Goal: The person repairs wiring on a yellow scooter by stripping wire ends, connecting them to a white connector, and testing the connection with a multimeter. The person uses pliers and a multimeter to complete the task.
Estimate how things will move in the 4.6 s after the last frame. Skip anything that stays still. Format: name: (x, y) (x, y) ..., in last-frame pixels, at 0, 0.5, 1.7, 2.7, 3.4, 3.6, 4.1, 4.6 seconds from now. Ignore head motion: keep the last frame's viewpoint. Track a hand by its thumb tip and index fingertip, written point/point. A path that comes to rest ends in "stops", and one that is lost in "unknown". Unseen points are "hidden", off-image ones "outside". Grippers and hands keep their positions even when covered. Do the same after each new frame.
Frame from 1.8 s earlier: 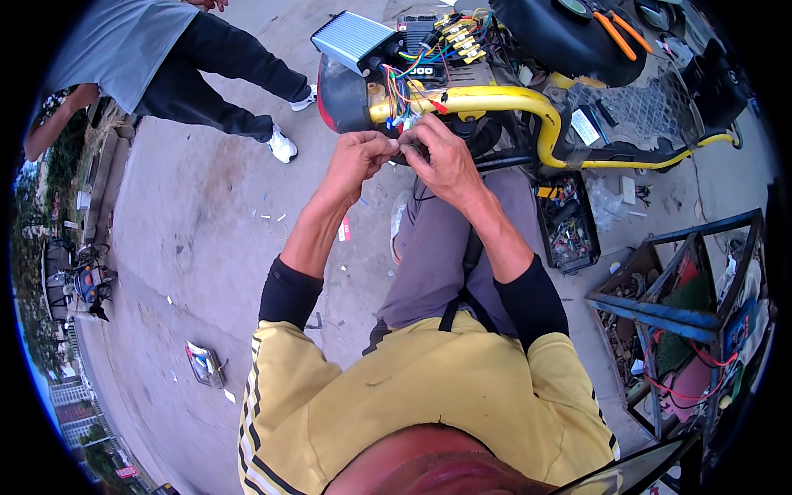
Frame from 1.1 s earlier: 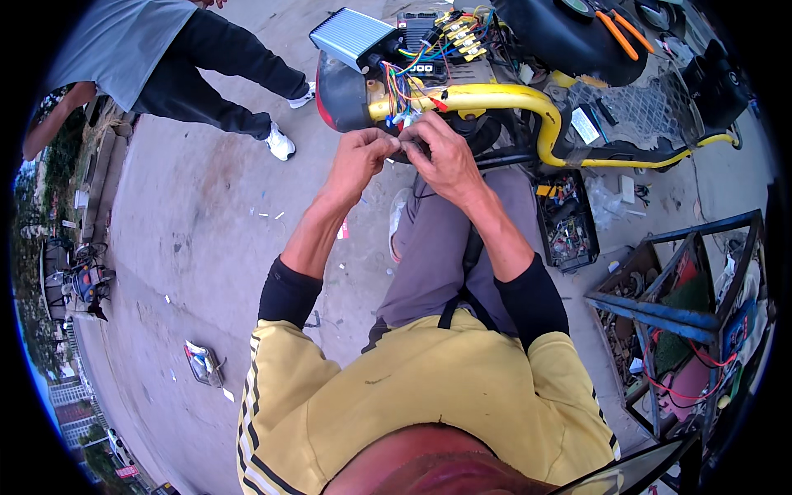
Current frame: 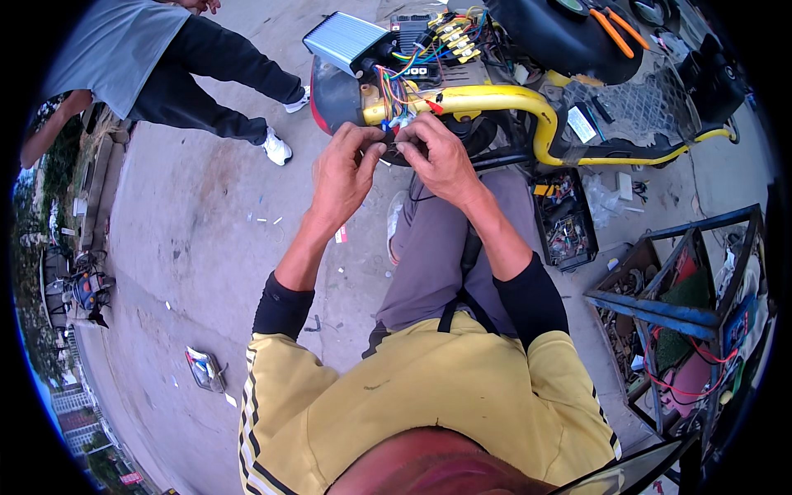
black throttle grip with cable: (470, 251) (470, 251) (470, 251) (470, 251) (474, 239) (479, 234) (498, 235) (515, 233)
left hand: (384, 144)/(381, 141) (393, 148)/(385, 148) (398, 145)/(388, 151) (405, 147)/(403, 148) (442, 254)/(435, 248) (453, 261)/(437, 245) (507, 242)/(502, 200) (524, 231)/(525, 202)
right hand: (405, 147)/(406, 138) (408, 148)/(408, 140) (430, 164)/(436, 138) (431, 172)/(441, 146) (475, 227)/(486, 203) (481, 229)/(493, 202) (502, 226)/(520, 192) (509, 250)/(506, 243)

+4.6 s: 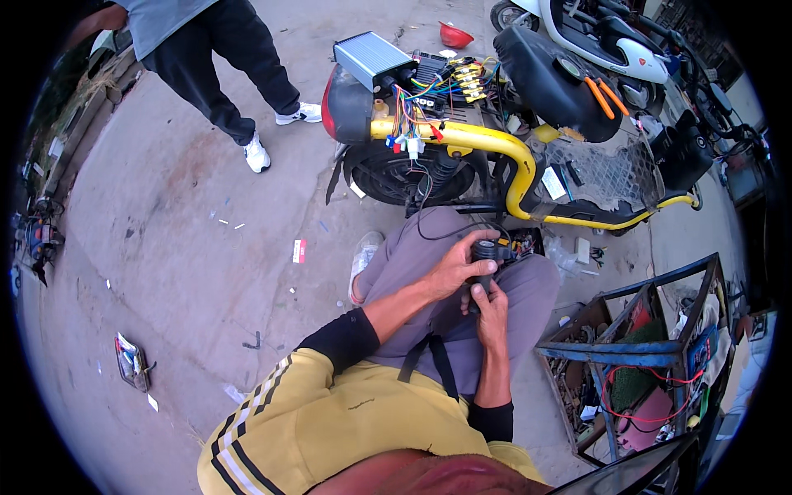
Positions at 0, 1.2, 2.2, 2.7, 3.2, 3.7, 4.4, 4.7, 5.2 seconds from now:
black throttle grip with cable: (483, 269) (478, 271) (507, 307) (506, 310) (477, 277) (477, 276) (477, 284) (471, 276) (465, 276)
left hand: (493, 265)/(495, 241) (487, 257)/(493, 254) (521, 292)/(522, 284) (522, 287)/(522, 281) (486, 253)/(492, 256) (486, 257)/(492, 257) (484, 260)/(489, 259) (479, 257)/(486, 253) (472, 255)/(478, 256)
right hand: (475, 285)/(470, 280) (469, 282)/(472, 279) (504, 318)/(495, 301) (518, 321)/(497, 303) (475, 287)/(473, 267) (466, 290)/(478, 267) (477, 294)/(469, 271) (470, 292)/(467, 268) (457, 289)/(464, 267)

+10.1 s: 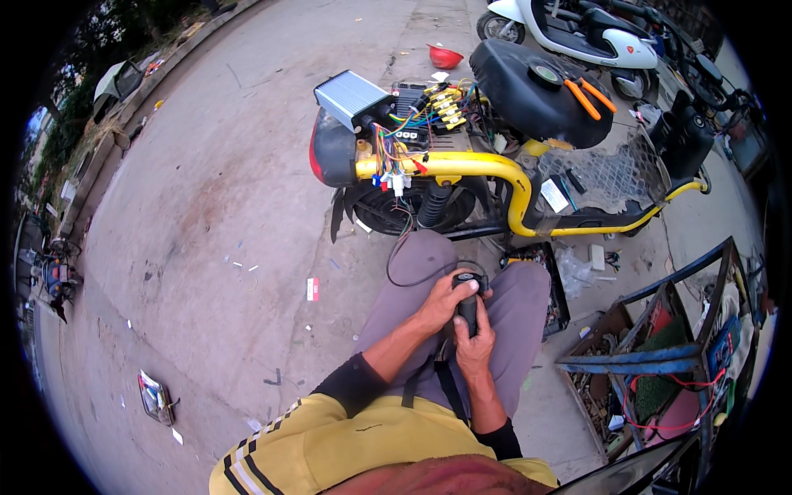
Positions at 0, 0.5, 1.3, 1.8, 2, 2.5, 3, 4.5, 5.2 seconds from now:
black throttle grip with cable: (467, 304) (449, 325) (429, 330) (437, 333) (436, 331) (443, 299) (459, 284) (465, 285) (470, 283)
blue multimeter with red leads: (723, 346) (723, 346) (723, 346) (723, 346) (723, 346) (723, 346) (723, 346) (723, 348) (646, 325)
left hand: (473, 283)/(480, 284) (450, 311)/(455, 305) (405, 125)/(398, 112) (418, 160)/(411, 146) (416, 156)/(411, 149) (400, 175)/(399, 156) (431, 307)/(440, 295) (444, 306)/(446, 299) (459, 325)/(466, 313)
right hand: (462, 315)/(472, 294) (444, 342)/(456, 312) (432, 344)/(440, 306) (431, 341)/(439, 305) (430, 340)/(439, 304) (442, 309)/(461, 276) (456, 297)/(487, 268) (705, 353)/(731, 370) (610, 366)/(674, 342)

